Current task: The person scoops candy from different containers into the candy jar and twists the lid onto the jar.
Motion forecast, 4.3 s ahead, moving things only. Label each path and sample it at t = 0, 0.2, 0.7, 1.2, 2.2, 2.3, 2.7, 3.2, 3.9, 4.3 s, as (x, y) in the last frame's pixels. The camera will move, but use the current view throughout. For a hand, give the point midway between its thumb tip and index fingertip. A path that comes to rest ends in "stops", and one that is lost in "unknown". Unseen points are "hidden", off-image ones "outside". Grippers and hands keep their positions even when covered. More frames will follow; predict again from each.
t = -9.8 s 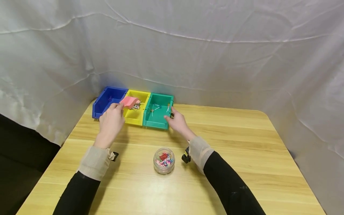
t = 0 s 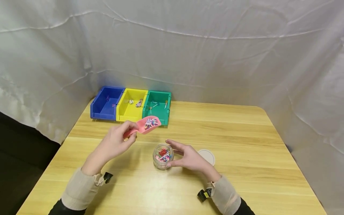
pink plastic scoop: (147, 125) (149, 133) (152, 149) (154, 152) (155, 151) (155, 150) (153, 148) (155, 141) (150, 119) (154, 114)
scoopful of striped swirl candies: (151, 123) (154, 131) (157, 148) (157, 152) (161, 154) (163, 154) stops
left hand: (138, 132) (140, 140) (142, 154) (145, 157) (149, 148) (149, 147) (146, 144) (146, 141) (145, 123) (150, 114)
right hand: (168, 151) (168, 154) (168, 155) (168, 155) (168, 155) (168, 155) (168, 155) (168, 155) (172, 136) (173, 114)

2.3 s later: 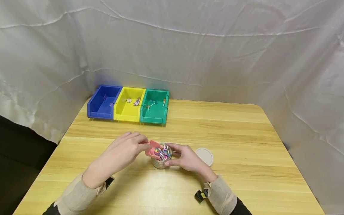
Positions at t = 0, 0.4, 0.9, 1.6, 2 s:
pink plastic scoop: (153, 149) (151, 147) (152, 140) (148, 118) (151, 113)
left hand: (147, 146) (143, 143) (143, 140) (143, 122) (147, 113)
right hand: (166, 154) (166, 154) (166, 153) (170, 135) (171, 112)

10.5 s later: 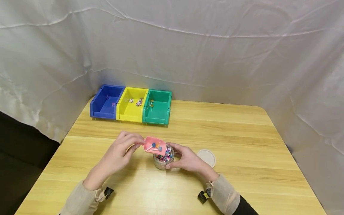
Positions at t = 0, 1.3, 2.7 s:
pink plastic scoop: (154, 146) (155, 146) (155, 105)
scoopful of small lollipops: (156, 147) (167, 155) (167, 155)
left hand: (142, 145) (142, 144) (152, 109)

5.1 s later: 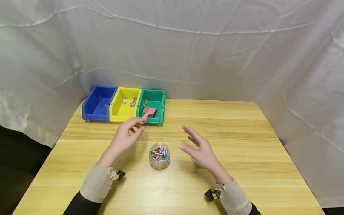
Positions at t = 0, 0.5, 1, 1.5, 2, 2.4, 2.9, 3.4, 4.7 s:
round white jar lid: (201, 156) (201, 156) (200, 156) (196, 154) (182, 147) (167, 150) (161, 152) stops
left hand: (147, 123) (150, 146) (155, 156) (158, 155) stops
right hand: (183, 136) (196, 148) (198, 156) (194, 152) (180, 146) (167, 149) (160, 151) (160, 153) (161, 150)

